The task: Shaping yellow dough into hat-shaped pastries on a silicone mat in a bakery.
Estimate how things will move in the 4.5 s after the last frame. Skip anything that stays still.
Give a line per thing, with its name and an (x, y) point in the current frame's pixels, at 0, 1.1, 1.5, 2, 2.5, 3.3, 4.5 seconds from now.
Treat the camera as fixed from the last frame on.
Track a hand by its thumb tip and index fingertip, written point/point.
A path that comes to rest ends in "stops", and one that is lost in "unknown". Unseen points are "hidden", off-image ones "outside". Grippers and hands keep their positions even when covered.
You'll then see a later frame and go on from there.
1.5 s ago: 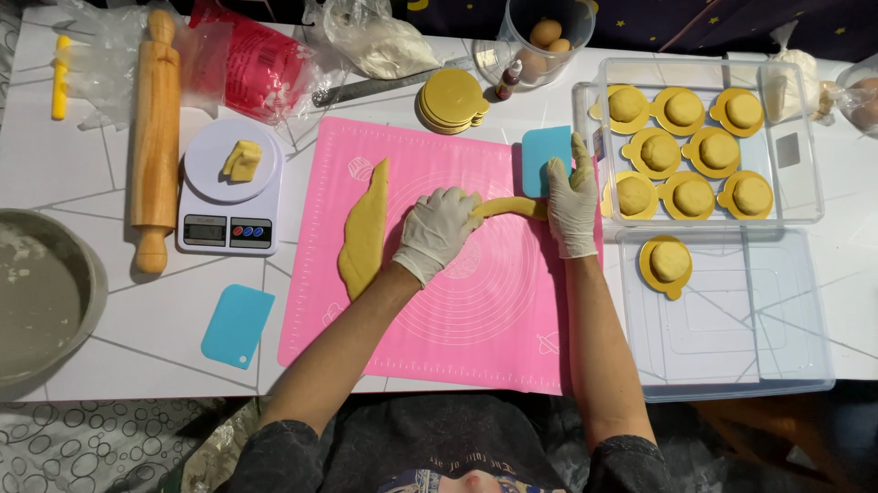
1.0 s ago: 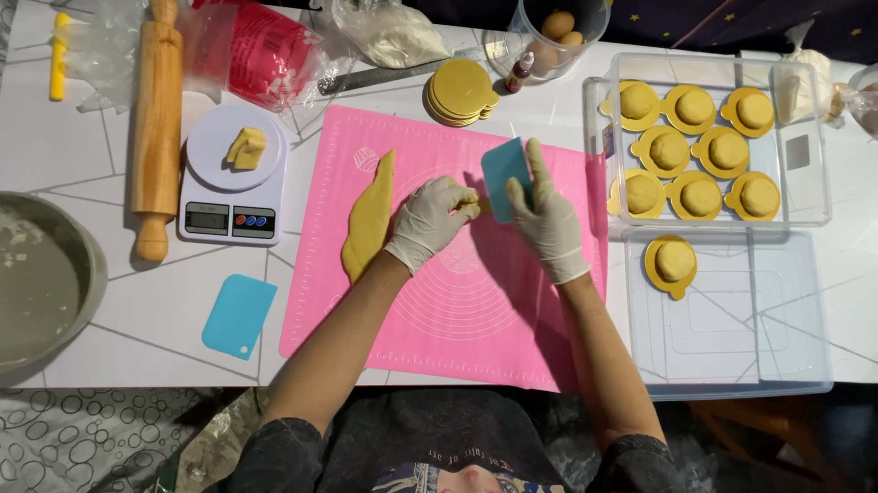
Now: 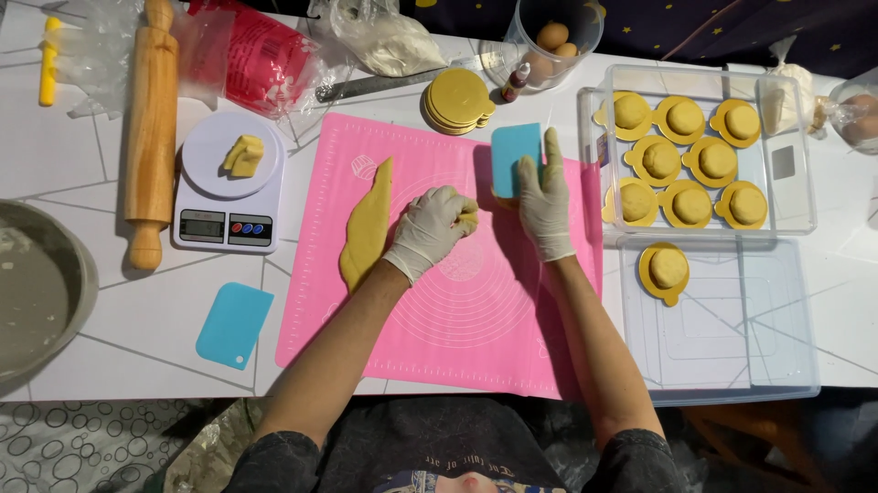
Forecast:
blue plastic dough scraper: (514, 155) (558, 152) (554, 153) (555, 154) (557, 152) (558, 160) (549, 174)
yellow dough portion: (244, 156) (244, 156) (244, 156) (244, 156) (228, 128) (268, 143) (481, 193)
narrow yellow dough strip: hidden (511, 206) (511, 206) (513, 208) (544, 207) stops
small yellow dough piece: (468, 216) (211, 153) (205, 158) (205, 158) hidden hidden hidden
left hand: (472, 227)/(470, 211) (188, 132)/(192, 126) (487, 208)/(480, 174) (492, 215)/(485, 197) (299, 135)/(247, 106) (299, 141)/(276, 126) (483, 203)/(473, 175)
right hand: (517, 164)/(546, 132) (567, 150)/(557, 149) (566, 150)/(558, 139) (564, 148)/(556, 141) (564, 160)/(585, 140) (562, 163)/(590, 133) (486, 193)/(494, 187)

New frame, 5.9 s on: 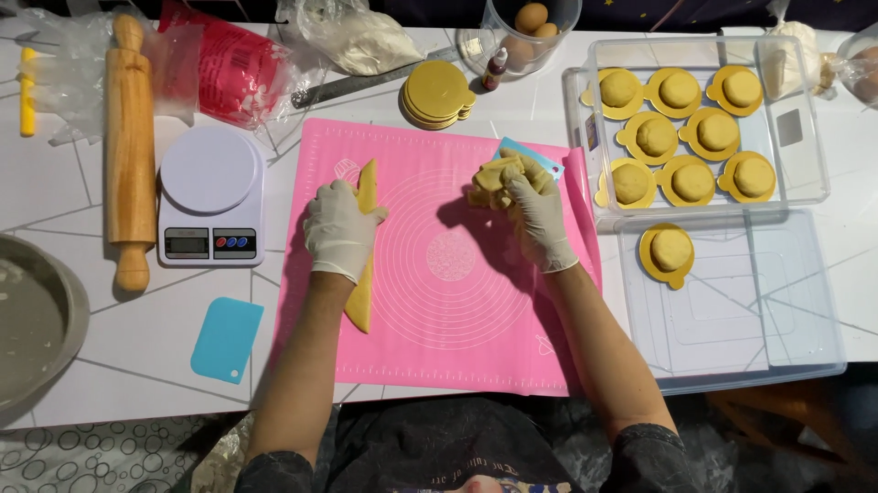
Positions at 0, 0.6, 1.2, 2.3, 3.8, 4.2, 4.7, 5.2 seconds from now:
yellow dough portion: (495, 181) (492, 184) (491, 184) (467, 201) (460, 189) (466, 200) (459, 192) (456, 192)
large tapered yellow dough slab: (362, 249) (360, 261) (424, 249) (417, 254) stops
left hand: (389, 212)/(351, 199) (389, 222)/(387, 219) (433, 212)/(426, 188) (461, 209)/(459, 198) (472, 192)/(465, 170) (466, 200)/(458, 166) (458, 185)/(448, 150) (458, 188)/(444, 157)
right hand: (503, 163)/(504, 150) (499, 166)/(494, 155) (499, 165)/(493, 153) (462, 186)/(460, 200) (470, 184)/(473, 175) (465, 184)/(466, 187) (467, 193)/(484, 157) (439, 215)/(444, 200)

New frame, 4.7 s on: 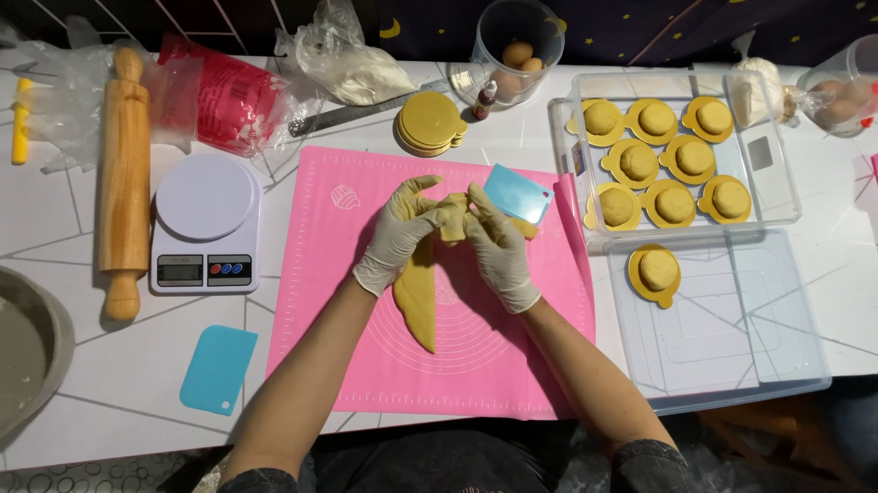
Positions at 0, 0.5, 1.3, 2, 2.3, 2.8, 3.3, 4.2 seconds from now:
left hand: (454, 212)/(443, 178) (453, 215)/(439, 185) (459, 227)/(457, 198) (454, 223)/(455, 215) (449, 221)/(449, 202) (460, 233)/(448, 201) (450, 215)/(445, 196) (454, 227)/(442, 202)
right hand: (462, 219)/(478, 185) (435, 241)/(440, 226) (455, 230)/(458, 234) (459, 227)/(454, 199) (448, 219)/(442, 215) (465, 229)/(464, 225) (456, 235)/(466, 194) (450, 222)/(452, 201)

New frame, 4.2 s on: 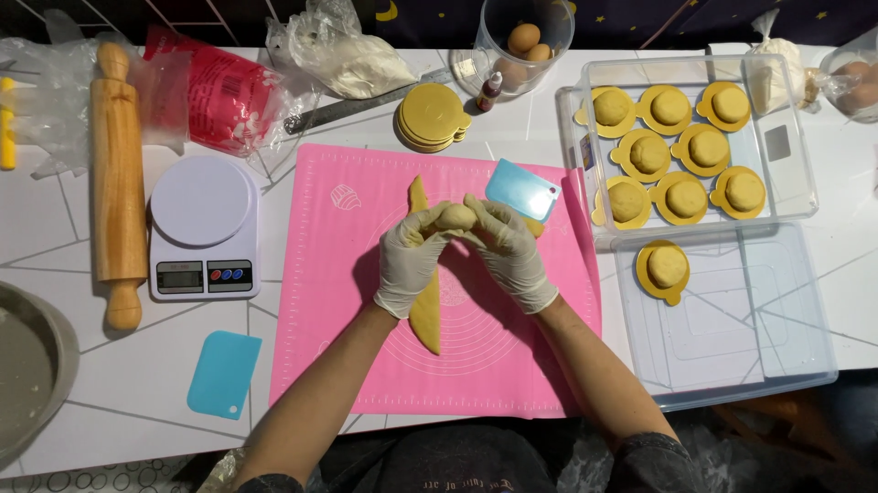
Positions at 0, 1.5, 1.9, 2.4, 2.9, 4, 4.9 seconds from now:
yellow dough portion: (457, 218) (462, 225) (471, 238) (465, 220) stops
left hand: (458, 232)/(446, 205) (458, 227)/(457, 220) (469, 238)/(474, 230) (464, 229)/(458, 214) (465, 235)/(458, 206) (464, 233)/(452, 204) (458, 227)/(454, 214)
right hand: (454, 230)/(457, 207) (463, 229)/(467, 221) (478, 222)/(477, 231) (471, 207)/(464, 208) (451, 231)/(454, 227) (439, 248)/(446, 217) (453, 238)/(474, 191)

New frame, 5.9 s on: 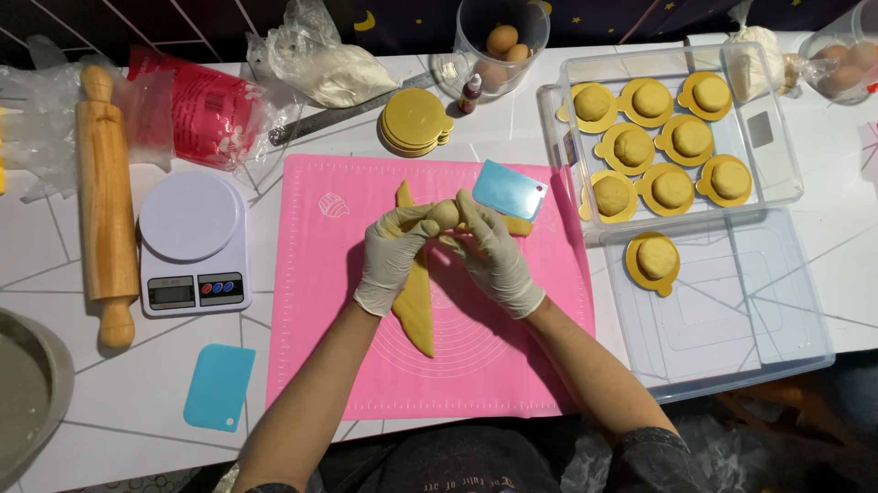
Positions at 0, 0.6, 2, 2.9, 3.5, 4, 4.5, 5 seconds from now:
yellow dough portion: (444, 216) (452, 225) (452, 219) (462, 224) (444, 227) (451, 225) (445, 227) (449, 220)
left hand: (443, 221)/(434, 203) (454, 236)/(438, 198) (453, 238)/(441, 192) (447, 233)/(453, 207) (432, 222)/(436, 201) (455, 241)/(444, 204) (446, 233)/(438, 217) (453, 240)/(435, 202)
right hand: (441, 245)/(458, 191) (444, 237)/(457, 194) (455, 229)/(465, 191) (440, 244)/(458, 188) (440, 255)/(447, 197) (444, 230)/(450, 205) (443, 239)/(451, 207) (440, 236)/(447, 201)

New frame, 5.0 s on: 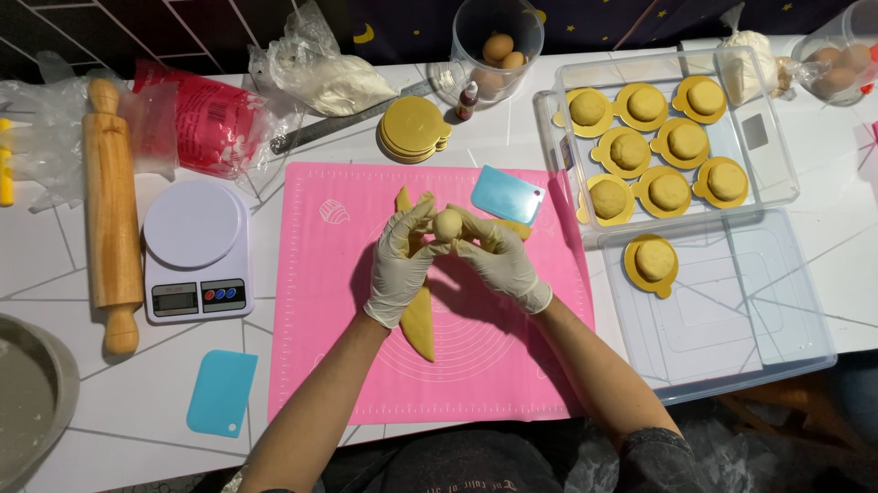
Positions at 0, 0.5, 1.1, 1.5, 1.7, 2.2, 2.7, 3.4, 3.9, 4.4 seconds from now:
yellow dough portion: (447, 225) (447, 230) (447, 231) (451, 237) (455, 233) (454, 241) (452, 241) (467, 226) (439, 225) (462, 222)
left hand: (451, 244)/(434, 207) (449, 241)/(439, 220) (451, 246)/(434, 207) (463, 256)/(444, 220) (457, 250)/(442, 214) (466, 254)/(459, 218) (460, 259)/(453, 232) (469, 255)/(456, 217) (453, 243)/(434, 210) (452, 241)/(441, 218)
right hand: (439, 240)/(445, 205) (436, 240)/(442, 217) (436, 256)/(437, 203) (434, 246)/(440, 208) (451, 244)/(446, 223) (452, 269)/(444, 257) (456, 269)/(443, 254) (461, 222)/(453, 229) (461, 236)/(454, 223) (443, 229)/(441, 240)

